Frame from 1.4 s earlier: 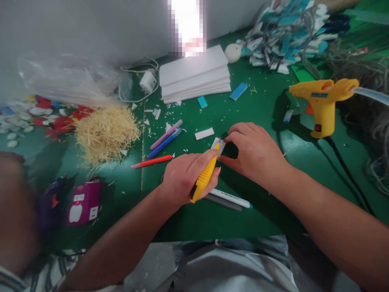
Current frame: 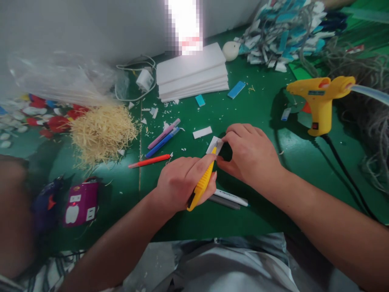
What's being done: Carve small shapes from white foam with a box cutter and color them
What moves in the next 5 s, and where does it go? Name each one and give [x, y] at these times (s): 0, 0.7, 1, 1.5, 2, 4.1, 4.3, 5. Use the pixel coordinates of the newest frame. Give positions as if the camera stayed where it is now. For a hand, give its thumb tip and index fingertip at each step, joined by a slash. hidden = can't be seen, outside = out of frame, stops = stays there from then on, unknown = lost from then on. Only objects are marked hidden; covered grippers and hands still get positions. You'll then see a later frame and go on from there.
yellow box cutter: [202, 182] [198, 186] [198, 188] [197, 191] [197, 197] [175, 151] stops
small white foam piece: [215, 146] [214, 146] [213, 147] [213, 147] [213, 147] [202, 153] stops
left hand: [208, 169]/[218, 158] [206, 173]/[220, 161] [206, 173]/[218, 160] [204, 175]/[215, 164] [204, 179]/[218, 170] [193, 148]/[187, 128] [194, 148]/[184, 129] [197, 148]/[187, 129]
right hand: [220, 151]/[222, 145] [220, 153]/[214, 136] [218, 152]/[212, 145] [217, 153]/[212, 147] [216, 153]/[213, 147] [206, 159]/[201, 133] [206, 159]/[203, 132] [215, 154]/[196, 141]

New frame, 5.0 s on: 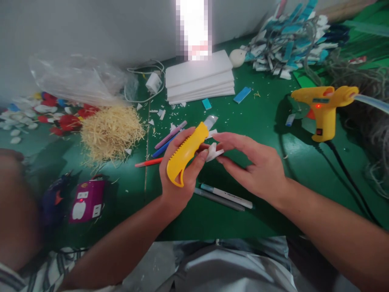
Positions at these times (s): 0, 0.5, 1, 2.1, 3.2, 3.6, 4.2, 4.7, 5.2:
yellow box cutter: [188, 151] [193, 155] [182, 158] [197, 169] [211, 175] [214, 178] [214, 192] [207, 202] [184, 166]
small white foam piece: [213, 152] [216, 150] [225, 145] [225, 152] [229, 150] [226, 149] [227, 150] [226, 150] [225, 143]
left hand: [206, 150]/[198, 131] [216, 155]/[202, 135] [194, 156]/[191, 132] [207, 167]/[215, 151] [218, 172]/[226, 159] [220, 172]/[229, 161] [216, 181]/[234, 172] [209, 189]/[230, 183] [198, 165]/[202, 145]
right hand: [223, 156]/[206, 142] [219, 158]/[210, 145] [229, 145]/[225, 144] [233, 148]/[228, 136] [228, 160]/[228, 144] [230, 157]/[231, 148] [231, 157]/[231, 151] [230, 157]/[231, 150] [228, 153]/[227, 139]

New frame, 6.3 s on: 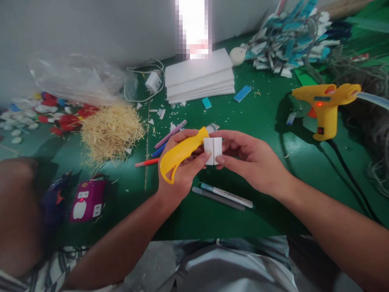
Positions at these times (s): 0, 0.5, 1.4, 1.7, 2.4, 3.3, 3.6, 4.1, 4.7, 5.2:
yellow box cutter: [183, 152] [183, 151] [180, 153] [184, 157] [185, 168] [196, 164] [197, 164] [198, 165] stops
small white foam piece: [213, 151] [213, 153] [211, 152] [212, 154] [229, 140] stops
left hand: [213, 153]/[195, 135] [213, 155]/[197, 135] [213, 155]/[191, 135] [214, 158]/[194, 138] [201, 175]/[200, 153] [202, 167]/[209, 147] [202, 166]/[211, 149] [203, 168]/[215, 151] [204, 170]/[224, 153] [205, 171]/[220, 154]
right hand: [215, 160]/[208, 141] [215, 163]/[207, 143] [215, 159]/[214, 137] [216, 157]/[210, 141] [231, 143]/[228, 145] [238, 140]/[225, 125] [237, 140]/[224, 125] [238, 139]/[224, 126] stops

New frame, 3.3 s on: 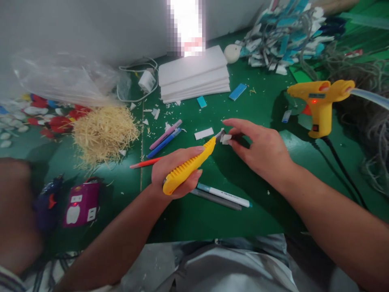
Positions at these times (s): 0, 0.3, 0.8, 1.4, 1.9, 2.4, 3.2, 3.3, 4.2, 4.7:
yellow box cutter: [190, 165] [190, 166] [192, 166] [193, 168] [192, 169] [195, 169] [202, 159] [204, 159] stops
left hand: [197, 168]/[203, 148] [196, 167]/[205, 149] [198, 169]/[208, 152] [199, 171]/[217, 154] [200, 172]/[214, 155] [203, 171]/[218, 153] [214, 163]/[218, 143] [213, 163]/[220, 144] [218, 162]/[226, 146] [219, 155]/[222, 139]
right hand: [233, 139]/[221, 124] [233, 139]/[220, 124] [233, 138]/[219, 125] [233, 138]/[219, 126] [233, 140]/[218, 128] [233, 139]/[220, 126] [224, 146]/[233, 135] [225, 147]/[233, 137] [227, 145]/[231, 138] [225, 144]/[227, 136]

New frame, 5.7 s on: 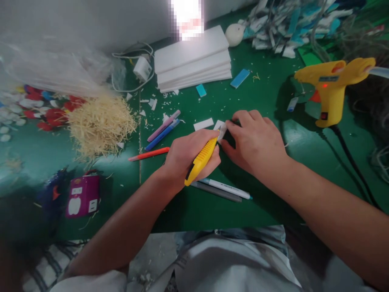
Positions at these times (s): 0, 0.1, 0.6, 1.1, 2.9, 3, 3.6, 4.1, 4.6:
yellow box cutter: [202, 159] [200, 161] [193, 171] [168, 147] [184, 140] [185, 140] [151, 128] [138, 109] [167, 103]
small white foam piece: [220, 130] [220, 130] [219, 130] [209, 132] [231, 127] [229, 129] [228, 130] [227, 130] [229, 121]
narrow white foam strip: hidden hidden hidden hidden [196, 130] [196, 133] [207, 133] stops
left hand: [214, 148]/[221, 139] [214, 149]/[219, 139] [207, 158]/[217, 150] [186, 138]/[179, 114] [190, 136]/[186, 118] [192, 135]/[190, 118] [169, 126]/[158, 99] [139, 113]/[144, 93] [179, 132]/[189, 108]
right hand: [224, 138]/[227, 132] [224, 138]/[226, 132] [225, 138]/[227, 132] [217, 143]/[211, 121] [232, 128]/[224, 120] [230, 128]/[223, 121] [231, 137]/[222, 128] [226, 136]/[222, 130] [221, 123]/[220, 117]

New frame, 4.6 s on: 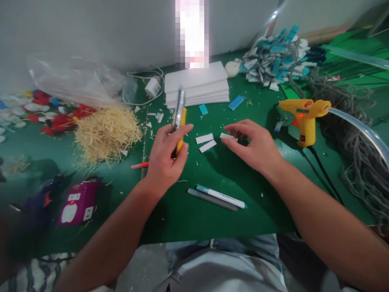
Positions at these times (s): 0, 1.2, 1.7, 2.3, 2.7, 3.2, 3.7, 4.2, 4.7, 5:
yellow box cutter: [179, 122] [249, 129] [276, 121] [295, 113] [276, 117] [256, 127] [216, 123] [185, 121] [222, 123] [228, 130]
small white foam piece: [227, 137] [217, 119] stops
large white foam sheet: [196, 77] [200, 73] [204, 39] [204, 125] [219, 147] [226, 146] [224, 146] [215, 145] [221, 144] [221, 146]
left hand: [185, 145]/[197, 127] [194, 84]/[192, 80] [177, 41]/[179, 23] [203, 125]/[201, 110] [221, 140]/[217, 124] [224, 134]/[228, 128] unknown
right hand: [221, 139]/[220, 133] [256, 103]/[241, 130] [296, 98]/[271, 115] [317, 94]/[289, 109] [287, 99]/[269, 109] [266, 104]/[254, 130] [229, 141]/[232, 128] [225, 151]/[228, 128] [237, 149]/[247, 131] [237, 150]/[244, 135]

